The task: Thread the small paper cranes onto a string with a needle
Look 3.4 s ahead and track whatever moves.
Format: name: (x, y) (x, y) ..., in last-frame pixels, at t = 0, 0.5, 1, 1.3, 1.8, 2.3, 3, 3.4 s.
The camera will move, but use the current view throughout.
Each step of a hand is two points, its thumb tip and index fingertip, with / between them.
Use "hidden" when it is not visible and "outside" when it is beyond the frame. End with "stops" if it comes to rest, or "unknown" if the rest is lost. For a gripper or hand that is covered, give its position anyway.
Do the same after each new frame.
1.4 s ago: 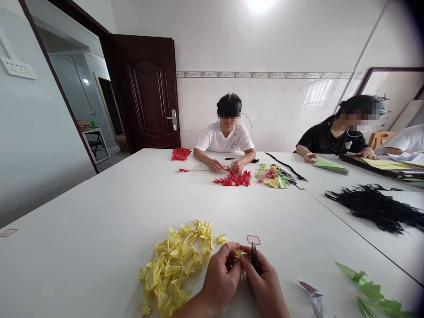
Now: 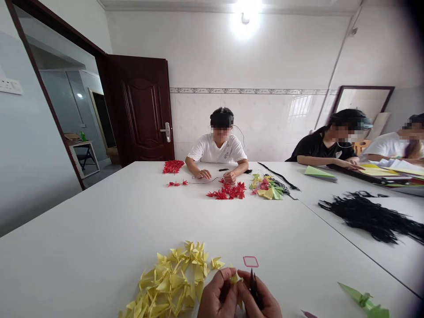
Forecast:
black thread snips: (252, 297) (251, 303) hidden hidden hidden (253, 292) (263, 265) (254, 250)
yellow paper crane: (235, 279) (228, 277) (226, 266) (229, 270) (231, 274) (228, 269) (243, 259) (237, 244)
left hand: (239, 282)/(239, 274) (231, 272)/(226, 261) (232, 271)/(224, 255) (235, 275)/(228, 261) (233, 277)/(230, 264) (233, 273)/(224, 256) (232, 277)/(225, 256) (227, 275)/(222, 255)

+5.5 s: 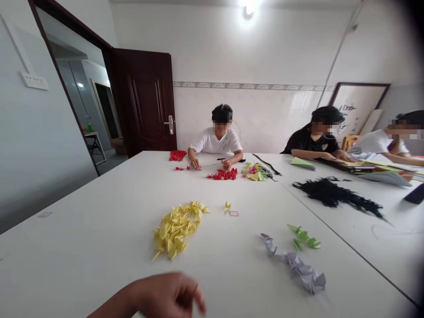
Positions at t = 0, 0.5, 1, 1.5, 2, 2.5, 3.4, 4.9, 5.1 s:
black thread snips: hidden (230, 229) (230, 229) (226, 227) (224, 224) (224, 223) (230, 225) hidden (213, 212)
yellow paper crane: (205, 209) (207, 207) (215, 207) (219, 208) (221, 213) (221, 215) (218, 213) (237, 210) (237, 210)
left hand: (204, 301)/(209, 287) (205, 209)/(210, 208) (214, 208)/(216, 207) (217, 216)/(220, 207) (217, 216)/(222, 208) (217, 216)/(222, 209) (217, 216)/(220, 209) (225, 230)/(228, 226) (220, 222)/(224, 219)

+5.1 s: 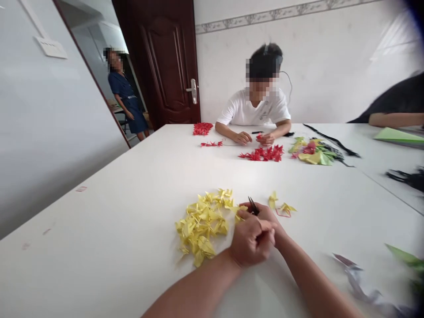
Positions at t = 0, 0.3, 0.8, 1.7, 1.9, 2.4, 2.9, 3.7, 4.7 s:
black thread snips: (253, 208) (261, 204) (285, 215) (280, 226) (280, 226) (281, 227) (299, 232) (303, 217) (271, 225)
yellow paper crane: (239, 213) (243, 208) (265, 212) (269, 218) (270, 218) (271, 218) (274, 223) (283, 205) (283, 205)
yellow paper crane: hidden hidden (239, 204) (239, 204) (239, 204) (239, 204) (239, 204) (242, 206) (262, 216)
left hand: (270, 232)/(278, 230) (266, 224)/(271, 220) (269, 222)/(265, 206) (271, 224)/(273, 213) (270, 224)/(273, 213) (271, 224)/(273, 213) (276, 231)/(277, 218) (239, 207)/(244, 201) (256, 215)/(261, 208)
right hand: (239, 210)/(240, 208) (245, 208)/(249, 205) (270, 207)/(270, 212) (283, 230)/(275, 221) (283, 230)/(274, 222) (283, 230)/(272, 223) (284, 225)/(285, 223) (293, 211)/(287, 212) (269, 224)/(260, 218)

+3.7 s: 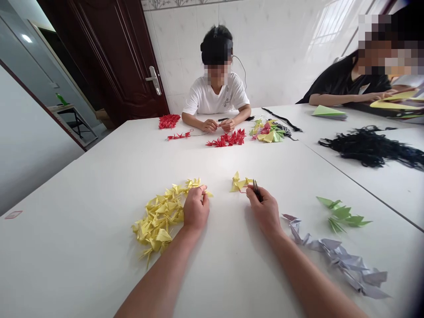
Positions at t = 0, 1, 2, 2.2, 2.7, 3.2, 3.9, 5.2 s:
black thread snips: (257, 192) (233, 205) (240, 207) (245, 200) (256, 192) (248, 198) (242, 204) (238, 201)
yellow paper crane: (207, 193) (223, 199) (227, 202) (234, 193) (243, 188) stops
left hand: (205, 195)/(208, 189) (219, 199)/(222, 192) (225, 203)/(227, 192) (214, 197)/(218, 191) (195, 195)/(200, 195) (217, 195)/(220, 196) (224, 197)/(219, 185) (224, 194)/(216, 183)
right hand: (248, 188)/(246, 189) (231, 204)/(225, 201) (231, 204)/(228, 200) (238, 197)/(236, 197) (248, 188)/(246, 189) (240, 196)/(238, 188) (232, 203)/(230, 200) (231, 200)/(226, 197)

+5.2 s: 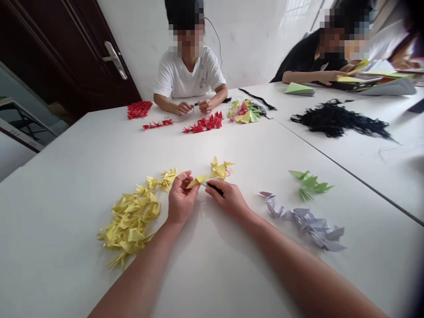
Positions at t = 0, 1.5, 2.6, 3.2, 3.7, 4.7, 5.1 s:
yellow paper crane: hidden (165, 175) (165, 175) (165, 175) (165, 175) (176, 179) (189, 179)
left hand: (199, 183)/(190, 172) (197, 181)/(193, 172) (196, 183)/(194, 178) (199, 189)/(201, 179) (196, 186)/(197, 172) (169, 178)/(171, 171) (184, 175)/(181, 170)
right hand: (207, 188)/(202, 186) (210, 181)/(210, 179) (204, 192)/(199, 189) (204, 191)/(199, 187) (207, 187)/(206, 185) (203, 191)/(200, 189) (203, 192)/(200, 189)

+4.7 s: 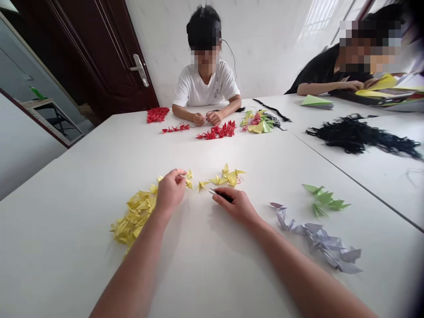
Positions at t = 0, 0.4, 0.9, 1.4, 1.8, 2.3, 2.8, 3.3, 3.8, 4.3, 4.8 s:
yellow paper crane: (189, 181) (201, 182) (212, 184) (212, 185) (213, 185) (213, 185) (211, 186) (212, 187) (212, 187) hidden hidden
yellow paper crane: hidden hidden (185, 177) (185, 177) (185, 177) (185, 177) (185, 177) (182, 180) (194, 180) (208, 185) (210, 186)
left hand: (184, 180)/(186, 173) (197, 178)/(194, 173) (208, 184)/(202, 178) (207, 184)/(201, 178) (209, 185)/(203, 179) (209, 185)/(204, 179) (204, 183)/(200, 179) (179, 185)/(183, 174) (194, 180)/(191, 171) (208, 181)/(207, 186) (210, 183)/(211, 188)

